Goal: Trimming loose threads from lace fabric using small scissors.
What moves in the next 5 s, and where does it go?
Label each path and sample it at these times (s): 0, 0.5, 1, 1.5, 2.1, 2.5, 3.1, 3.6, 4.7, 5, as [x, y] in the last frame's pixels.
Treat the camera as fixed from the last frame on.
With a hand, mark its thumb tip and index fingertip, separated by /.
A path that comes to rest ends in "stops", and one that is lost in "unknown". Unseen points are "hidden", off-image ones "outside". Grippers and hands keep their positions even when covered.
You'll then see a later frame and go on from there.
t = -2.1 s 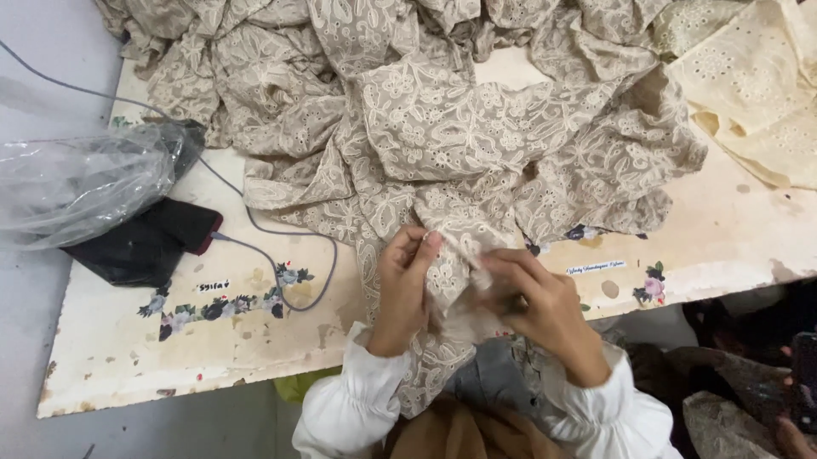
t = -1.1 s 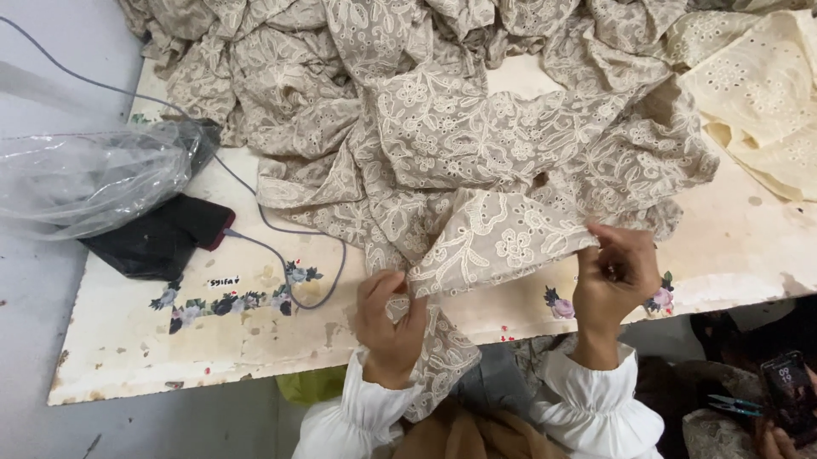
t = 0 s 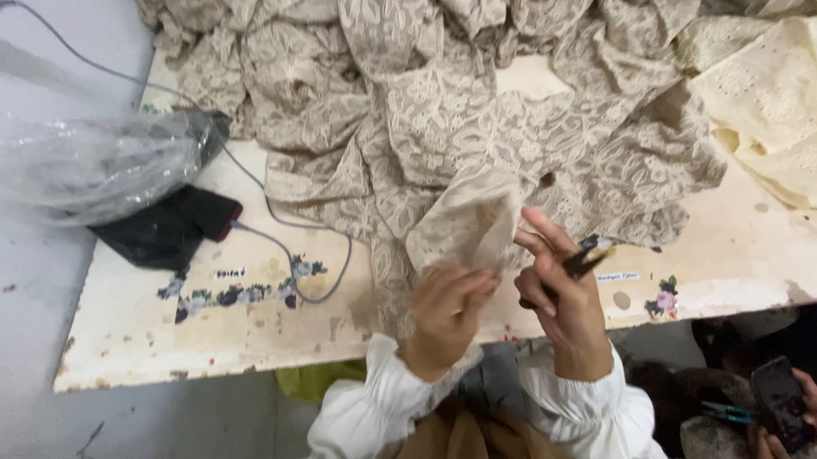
small black thread snips: [581, 264] [537, 267] [525, 312] [534, 351] [582, 315] [552, 285] [549, 319] [543, 353] [527, 317] [549, 315]
left hand: [490, 288]/[487, 278] [420, 338]/[407, 338] [442, 288]/[445, 305] [455, 304]/[455, 312] [447, 314]/[444, 329] [442, 291]/[442, 332] [474, 304]/[477, 316] [477, 310]/[479, 301] [483, 316]/[474, 305] [476, 313]/[449, 346]
right hand: [538, 260]/[534, 230] [515, 259]/[489, 246] [484, 295]/[480, 283] [498, 309]/[507, 308] [570, 286]/[565, 283] [525, 282]/[540, 260] [511, 302]/[511, 303] [505, 310]/[499, 301] [520, 320]/[524, 308] [516, 305]/[526, 285]

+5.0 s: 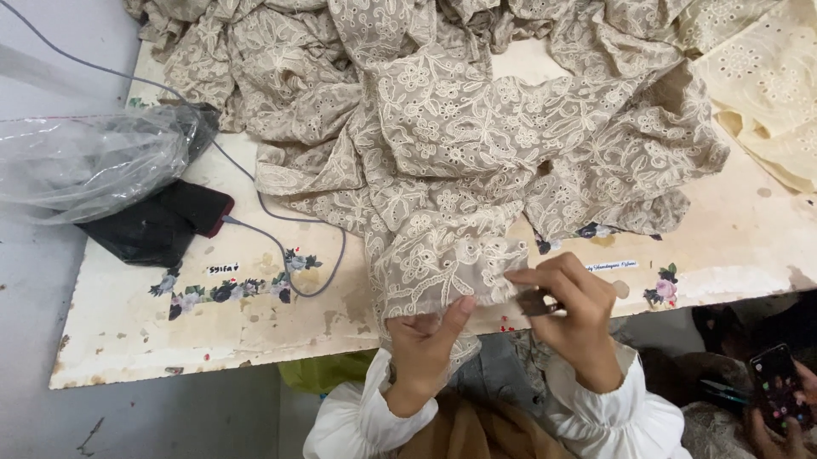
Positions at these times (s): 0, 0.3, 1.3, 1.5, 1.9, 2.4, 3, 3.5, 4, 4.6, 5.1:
beige embroidered lace garment: [486, 172] [478, 169] [460, 173] [460, 173] [458, 174] [468, 173] [469, 172] [470, 170] [474, 171] [477, 171] [480, 168]
small black thread snips: [541, 302] [544, 278] [505, 266] [530, 238] [540, 258] [602, 245] [602, 254] [559, 285] [557, 297] [581, 258] [500, 309]
left hand: [468, 301]/[441, 334] [494, 322]/[484, 284] [450, 288]/[443, 287] [431, 292]/[420, 293] [434, 291]/[419, 296] [415, 280]/[406, 285] [416, 278]/[410, 292] [429, 260]/[385, 214] [469, 255]/[469, 232] [407, 252]/[407, 254] [429, 266]/[437, 260]
right hand: [508, 293]/[518, 272] [514, 263]/[519, 256] [481, 257]/[476, 260] [498, 230]/[493, 236] [496, 261]/[491, 269] [570, 230]/[554, 251] [557, 232]/[553, 247] [517, 256]/[517, 264] [528, 267]/[523, 273] [556, 238]/[566, 224] [460, 310]/[462, 283]

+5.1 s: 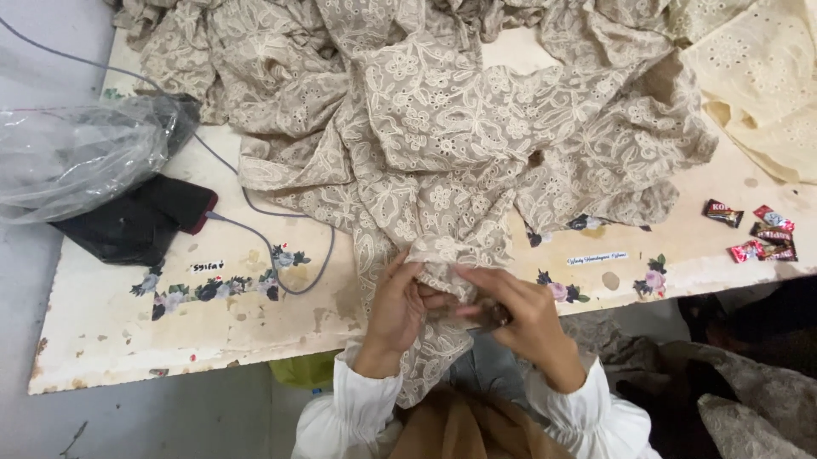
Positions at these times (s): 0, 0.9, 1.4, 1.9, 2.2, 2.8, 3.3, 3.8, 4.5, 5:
beige embroidered lace garment: [475, 166] [479, 179] [474, 181] [473, 186] [475, 183] [472, 170] [470, 171] [472, 172] stops
small black thread snips: [495, 310] [565, 294] [617, 288] [548, 342] [473, 277] [487, 302] [540, 292] [553, 289] [512, 314] [535, 295]
left hand: [423, 266]/[431, 259] [376, 285]/[382, 311] [423, 348]/[396, 325] [323, 279]/[328, 255] [303, 231]/[282, 193] [431, 300]/[429, 291] [382, 295]/[379, 289] [393, 289]/[395, 309] [445, 295]/[419, 309] [449, 290]/[425, 308]
right hand: [455, 311]/[457, 283] [537, 274]/[528, 284] [596, 255]/[583, 261] [497, 336]/[493, 300] [441, 283]/[446, 279] [459, 309]/[461, 249] [516, 264]/[509, 261] [522, 276]/[514, 293] [457, 299]/[470, 278] [500, 286]/[502, 290]

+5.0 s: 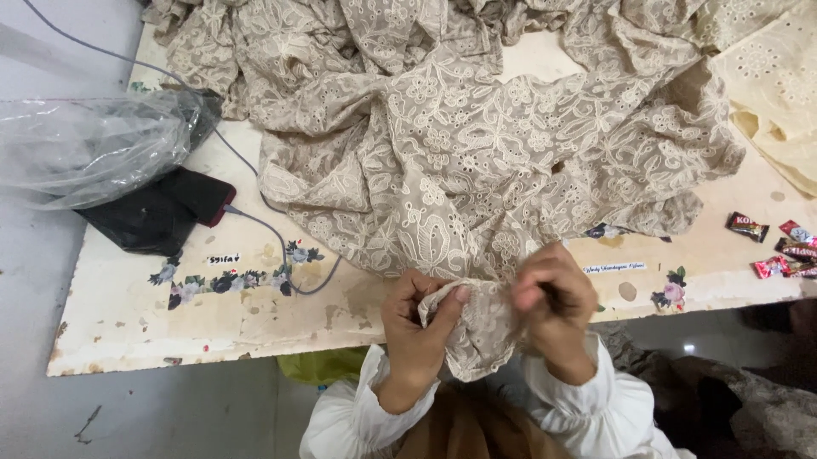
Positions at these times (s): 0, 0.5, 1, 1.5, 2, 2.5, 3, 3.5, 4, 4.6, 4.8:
small black thread snips: [551, 300] [518, 303] [547, 303] [526, 331] [526, 349] [537, 322] [513, 324] [549, 309] [540, 292] [568, 297] [572, 327]
left hand: [463, 291]/[438, 308] [459, 292]/[433, 312] [461, 296]/[433, 313] [422, 343]/[409, 336] [464, 320]/[437, 362] [474, 321]/[455, 347] [478, 318]/[481, 311] [385, 297]/[388, 296] [387, 302]/[393, 296] [406, 312]/[413, 337] [417, 322]/[416, 349]
right hand: [516, 289]/[518, 294] [505, 307]/[519, 289] [529, 316]/[536, 288] [509, 291]/[516, 293] [506, 320]/[517, 314] [526, 334]/[537, 306] [506, 336]/[510, 319] [534, 285]/[527, 284] [529, 288]/[518, 268] [544, 278]/[546, 273] [534, 314]/[561, 281]

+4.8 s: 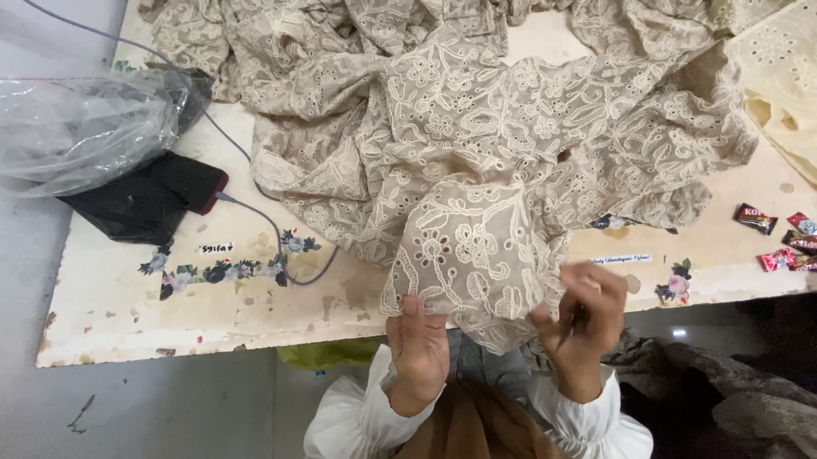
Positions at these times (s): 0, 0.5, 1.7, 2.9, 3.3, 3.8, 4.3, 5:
beige embroidered lace garment: [500, 159] [500, 164] [504, 162] [506, 161] [508, 161] [511, 161] [494, 163] [467, 178]
small black thread snips: [577, 319] [610, 335] [628, 271] [554, 344] [565, 339] [526, 308] [596, 286] [602, 293]
left hand: [416, 311]/[415, 339] [395, 318]/[403, 284] [447, 277]/[452, 287] [505, 307]/[493, 267] [488, 308]/[464, 283] [491, 308]/[468, 276] [296, 292]/[200, 332] [361, 225]/[322, 187]
right hand: [537, 305]/[566, 271] [599, 288]/[596, 296] [608, 256]/[586, 287] [498, 314]/[513, 295] [541, 339]/[546, 323] [509, 309]/[521, 294] [549, 281]/[580, 245] [585, 295]/[594, 258]

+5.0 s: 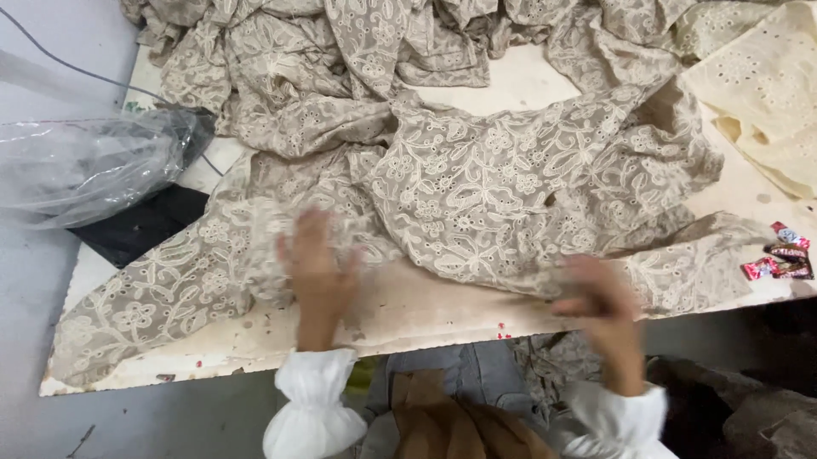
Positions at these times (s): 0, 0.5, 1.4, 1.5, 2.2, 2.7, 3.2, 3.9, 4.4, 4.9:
beige embroidered lace garment: [453, 198] [456, 198] [444, 213] [443, 218] [449, 214] [447, 218] stops
small black thread snips: [587, 303] [667, 265] [554, 268] [520, 274] [503, 275] [591, 199] [589, 228] [507, 316] [489, 307] [512, 316]
left hand: [355, 245]/[318, 210] [306, 241]/[308, 220] [417, 247]/[406, 227] [439, 269]/[428, 250] [477, 286]/[465, 279] [449, 280]/[455, 285] [399, 278]/[381, 301] [444, 306]/[433, 284] [441, 309]/[435, 298] [443, 311]/[438, 294]
right hand: [571, 306]/[576, 270] [654, 247]/[648, 239] [517, 259]/[514, 251] [480, 265]/[477, 243] [473, 265]/[468, 251] [547, 165]/[549, 144] [547, 228]/[550, 233] [466, 300]/[467, 278] [477, 308]/[492, 288] [479, 319]/[490, 308]

